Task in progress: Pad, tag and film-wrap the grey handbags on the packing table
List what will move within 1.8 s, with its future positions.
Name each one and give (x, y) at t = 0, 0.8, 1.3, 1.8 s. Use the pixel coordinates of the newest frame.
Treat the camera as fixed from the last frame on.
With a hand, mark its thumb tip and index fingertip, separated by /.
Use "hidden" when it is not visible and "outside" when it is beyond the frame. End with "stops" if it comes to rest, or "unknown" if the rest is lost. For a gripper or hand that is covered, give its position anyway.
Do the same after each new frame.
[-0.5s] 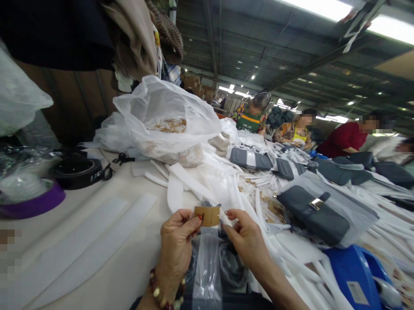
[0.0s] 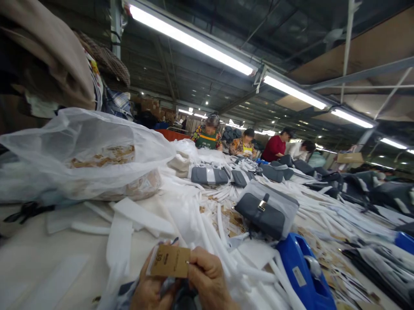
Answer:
long white foam strip: (61, 282) (61, 282) outside outside
left hand: (172, 272)/(172, 250) (51, 304)/(56, 278) outside outside/(87, 308)

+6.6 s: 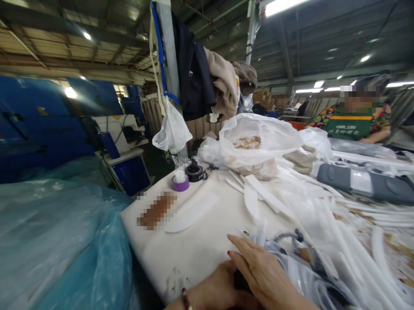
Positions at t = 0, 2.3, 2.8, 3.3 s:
grey handbag with film band: (285, 288) (286, 278) (267, 281) (258, 274)
left hand: (252, 301)/(256, 270) (254, 238)/(250, 245) (258, 242)/(259, 250) (222, 297)/outside

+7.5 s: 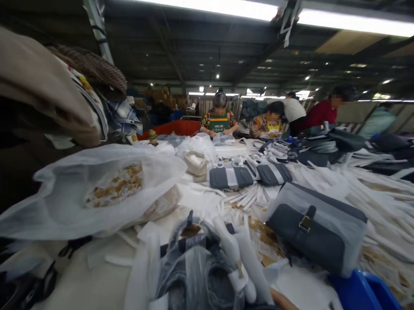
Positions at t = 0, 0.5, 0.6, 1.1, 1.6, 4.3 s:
grey handbag with gold buckle: (314, 228) (314, 228) (314, 228) (314, 228) (308, 227) outside

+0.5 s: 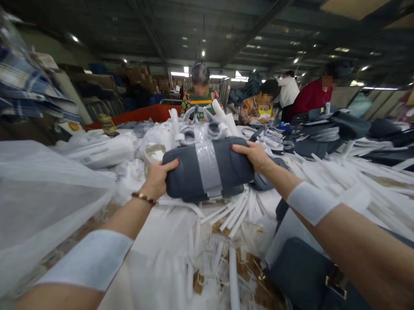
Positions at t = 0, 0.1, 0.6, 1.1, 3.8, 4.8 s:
grey handbag with gold buckle: (330, 267) (330, 267) (330, 267) (334, 277) hidden hidden
left hand: (181, 161)/(178, 160) (188, 158)/(185, 158) (193, 162)/(185, 168) (309, 258)/(282, 236) unknown
right hand: (231, 148)/(231, 148) (228, 148)/(230, 150) (251, 155)/(252, 156) outside/(409, 259) unknown

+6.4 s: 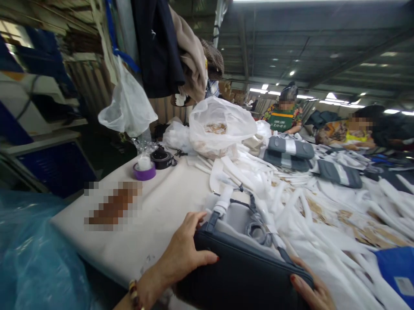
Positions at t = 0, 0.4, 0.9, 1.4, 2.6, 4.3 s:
grey handbag with gold buckle: (246, 267) (243, 269) (254, 262) (247, 265) (237, 268) (239, 263)
right hand: (289, 270)/(277, 258) (300, 272)/(282, 256) (300, 264)/(282, 260) (291, 259)/(280, 261) (268, 250)/(262, 250) (267, 248)/(268, 256)

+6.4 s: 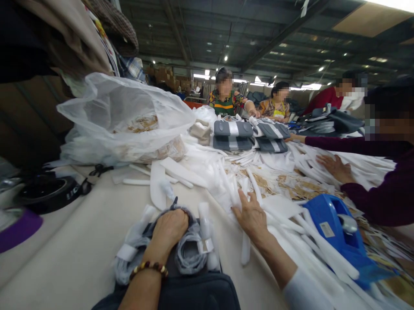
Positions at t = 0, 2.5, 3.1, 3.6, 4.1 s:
grey handbag with gold buckle: (171, 284) (172, 245) hidden hidden hidden
right hand: (237, 206)/(239, 192) (224, 171)/(225, 170) unknown

